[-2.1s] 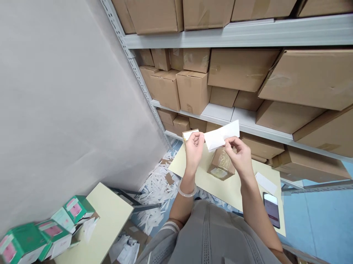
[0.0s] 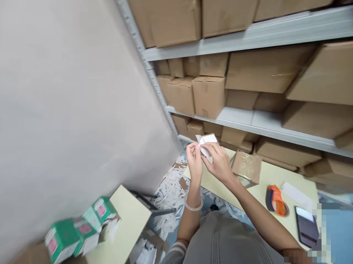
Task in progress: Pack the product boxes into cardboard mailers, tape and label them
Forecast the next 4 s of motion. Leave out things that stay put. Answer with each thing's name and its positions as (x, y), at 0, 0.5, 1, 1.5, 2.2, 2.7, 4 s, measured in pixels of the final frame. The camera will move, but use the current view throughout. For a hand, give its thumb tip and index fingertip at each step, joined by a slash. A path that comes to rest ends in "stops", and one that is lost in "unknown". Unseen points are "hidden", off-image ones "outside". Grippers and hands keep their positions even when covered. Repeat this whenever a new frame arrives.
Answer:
white shipping label: (203, 147) (272, 157) (267, 153) (255, 156) (249, 163) stops
left hand: (198, 146)/(198, 147) (253, 152)/(248, 149) (258, 152)/(252, 151) (244, 149)/(242, 153) (239, 159)/(237, 160) (232, 154)/(230, 149) (247, 161)/(240, 151)
right hand: (203, 156)/(200, 147) (296, 160)/(294, 158) (288, 155)/(288, 155) (271, 155)/(272, 158) (261, 164)/(262, 163) (266, 160)/(272, 158) (251, 162)/(263, 158)

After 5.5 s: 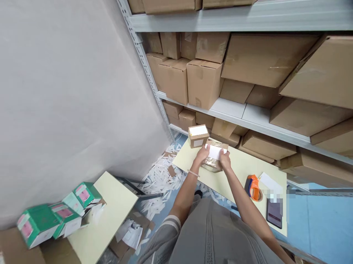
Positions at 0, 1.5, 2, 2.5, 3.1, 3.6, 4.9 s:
white shipping label: (215, 153) (199, 136) stops
taped cardboard mailer box: (214, 156) (199, 140) stops
left hand: (209, 145)/(207, 147) (196, 141)/(191, 135) (196, 140)/(191, 135) unknown
right hand: (222, 150)/(224, 151) (207, 140)/(210, 140) (206, 139)/(211, 140) (211, 141)/(215, 141) (225, 171)/(224, 167) (192, 183)/(190, 169) (25, 257)/(16, 238)

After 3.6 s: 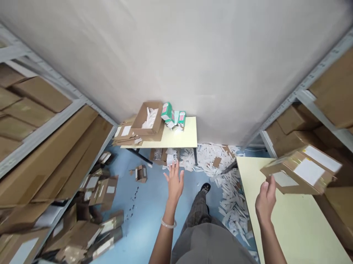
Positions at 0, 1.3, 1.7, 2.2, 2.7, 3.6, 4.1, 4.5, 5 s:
light green product box: (176, 117) (176, 117) (176, 117) (174, 113) (174, 129) (250, 205) (290, 229) (283, 224) (288, 219)
left hand: (183, 172)/(179, 161) (138, 132)/(136, 129) (132, 126)/(129, 125) (139, 115)/(139, 112) (157, 115)/(163, 114) (228, 208)/(241, 192) (303, 230)/(316, 223) (301, 220)/(303, 215) (310, 217)/(315, 211)
right hand: (265, 185)/(270, 175) (164, 117)/(168, 108) (162, 118)/(161, 113) (165, 110)/(169, 108) (157, 126)/(163, 124) (238, 220)/(254, 226) (325, 242)/(313, 238) (311, 233)/(298, 228) (316, 244)/(312, 241)

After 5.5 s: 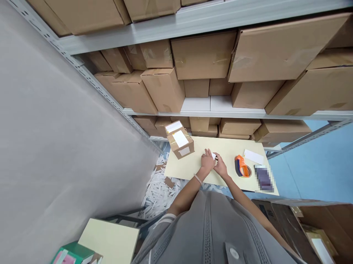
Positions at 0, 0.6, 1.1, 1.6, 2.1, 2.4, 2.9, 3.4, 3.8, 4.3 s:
left hand: (213, 161)/(209, 150) (214, 161)/(210, 151) (200, 150)/(201, 148) (207, 159)/(209, 160) (208, 161)/(209, 159) (208, 164)/(210, 155) (208, 163)/(210, 160) (209, 167)/(209, 151) (208, 168)/(209, 150) (212, 166)/(209, 152)

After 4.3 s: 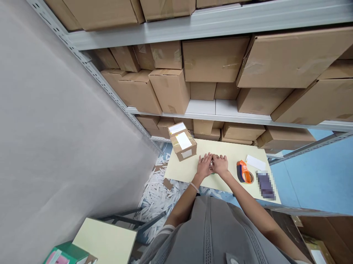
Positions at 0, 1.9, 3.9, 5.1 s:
pink bottle with steel lid: (212, 163) (223, 150) (211, 155) (211, 151)
left hand: (215, 170)/(212, 155) (225, 169)/(217, 142) (197, 142)/(206, 144) (211, 155)/(210, 144)
right hand: (212, 165)/(213, 158) (217, 156)/(219, 148) (215, 166)/(219, 153) (243, 157)/(221, 149)

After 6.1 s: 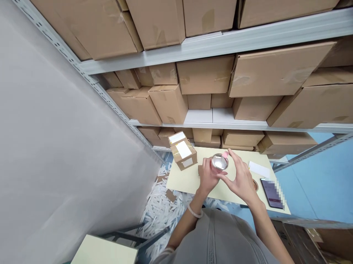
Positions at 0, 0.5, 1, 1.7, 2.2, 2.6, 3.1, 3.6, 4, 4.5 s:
light green product box: (203, 171) (214, 171) (213, 174) (214, 172) (214, 172) (214, 171) (213, 172) (213, 173) (215, 171) (217, 171)
pink bottle with steel lid: (219, 164) (224, 163) (216, 162) (214, 167) (213, 169) (214, 169) hidden hidden hidden hidden
left hand: (225, 172)/(215, 159) (219, 171)/(214, 161) (218, 177)/(212, 163) (217, 177)/(213, 164) (216, 177)/(212, 164) (216, 178)/(210, 161) (202, 165)/(195, 162) (205, 165)/(208, 162) (219, 172)/(211, 161) (219, 172)/(212, 161)
right hand: (219, 173)/(229, 150) (223, 162)/(227, 151) (215, 162)/(217, 152) (214, 170)/(215, 162) (215, 171)/(214, 165) (226, 169)/(221, 160) (216, 167)/(215, 160) (216, 171)/(213, 167) (213, 177)/(219, 164) (216, 178)/(218, 165)

